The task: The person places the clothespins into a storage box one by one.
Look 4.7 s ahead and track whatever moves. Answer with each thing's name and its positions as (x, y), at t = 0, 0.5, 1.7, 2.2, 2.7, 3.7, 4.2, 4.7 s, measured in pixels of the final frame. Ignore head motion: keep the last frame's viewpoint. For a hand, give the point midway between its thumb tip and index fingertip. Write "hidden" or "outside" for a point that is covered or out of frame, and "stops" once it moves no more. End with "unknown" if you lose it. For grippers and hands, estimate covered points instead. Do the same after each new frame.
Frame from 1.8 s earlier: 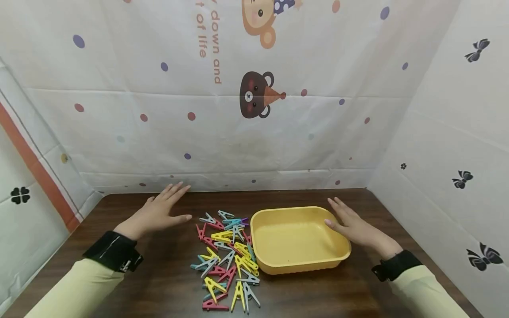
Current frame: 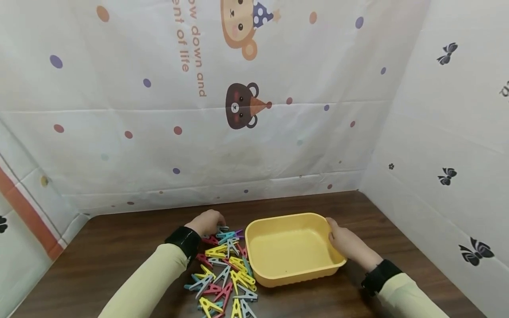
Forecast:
gray clothespin: (224, 229) (222, 227) (276, 232) (281, 256) (299, 245) (312, 248) (312, 249) (307, 249)
left hand: (220, 232) (220, 231) (277, 235) (282, 260) (300, 249) (310, 249) (308, 253) (310, 241)

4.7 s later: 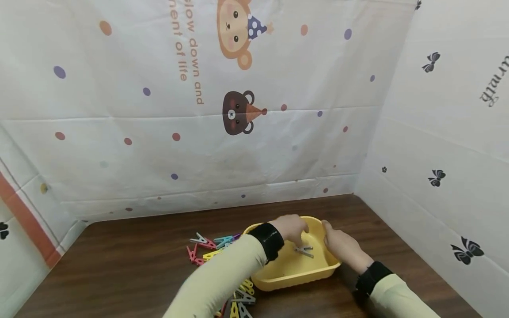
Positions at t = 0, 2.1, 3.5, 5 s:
gray clothespin: hidden hidden (315, 222) (308, 239)

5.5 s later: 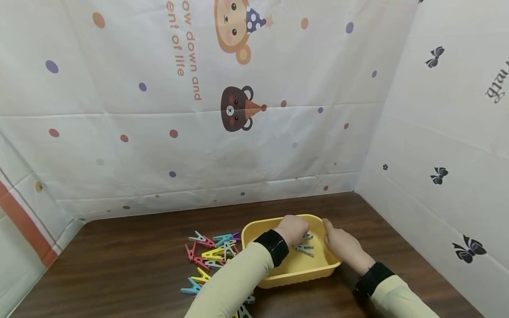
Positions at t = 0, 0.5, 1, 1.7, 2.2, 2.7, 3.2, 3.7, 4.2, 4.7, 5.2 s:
gray clothespin: (198, 238) (198, 238) (198, 238) (198, 238) (197, 238) (198, 236) (199, 216) (257, 191) (313, 206) (320, 227) (306, 240)
left hand: (303, 241) (294, 231) (213, 233) (195, 241) (196, 242) (192, 241) (195, 222) (254, 196) (311, 210) (317, 232) (300, 245)

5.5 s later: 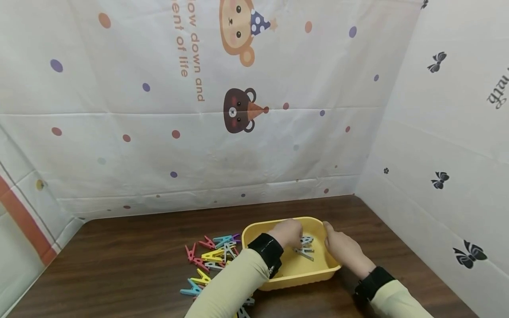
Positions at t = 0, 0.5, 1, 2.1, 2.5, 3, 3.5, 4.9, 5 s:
red clothespin: (208, 243) (208, 243) hidden (209, 242) (208, 243) (211, 217) (275, 194) (297, 236) (295, 238)
left hand: (300, 246) (303, 235) (258, 214) (208, 247) (205, 246) (210, 221) (274, 200) (293, 240) (293, 242)

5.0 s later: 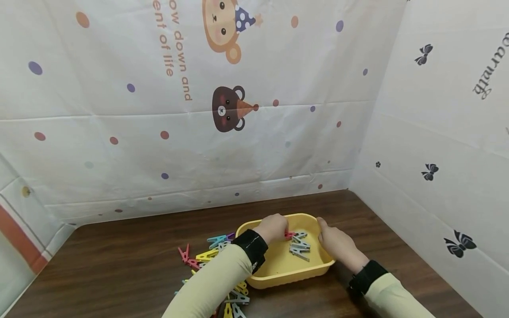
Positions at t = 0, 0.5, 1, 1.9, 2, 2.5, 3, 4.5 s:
red clothespin: (185, 254) (185, 254) (185, 254) (185, 254) (185, 254) (185, 254) (185, 243) (301, 210)
left hand: (287, 240) (287, 240) (287, 222) (193, 250) (186, 253) (186, 253) (186, 244) (300, 215)

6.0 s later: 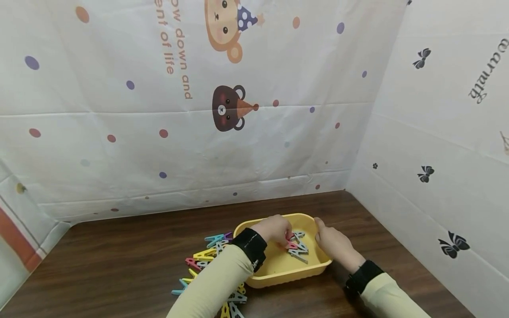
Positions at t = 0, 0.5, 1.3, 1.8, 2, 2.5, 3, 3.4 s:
turquoise clothespin: (215, 239) (215, 239) (215, 239) (216, 239) (216, 238) (216, 226) (261, 213) (291, 211)
left hand: (289, 246) (293, 207) (222, 227) (213, 243) (213, 243) (215, 233) (259, 218) (289, 217)

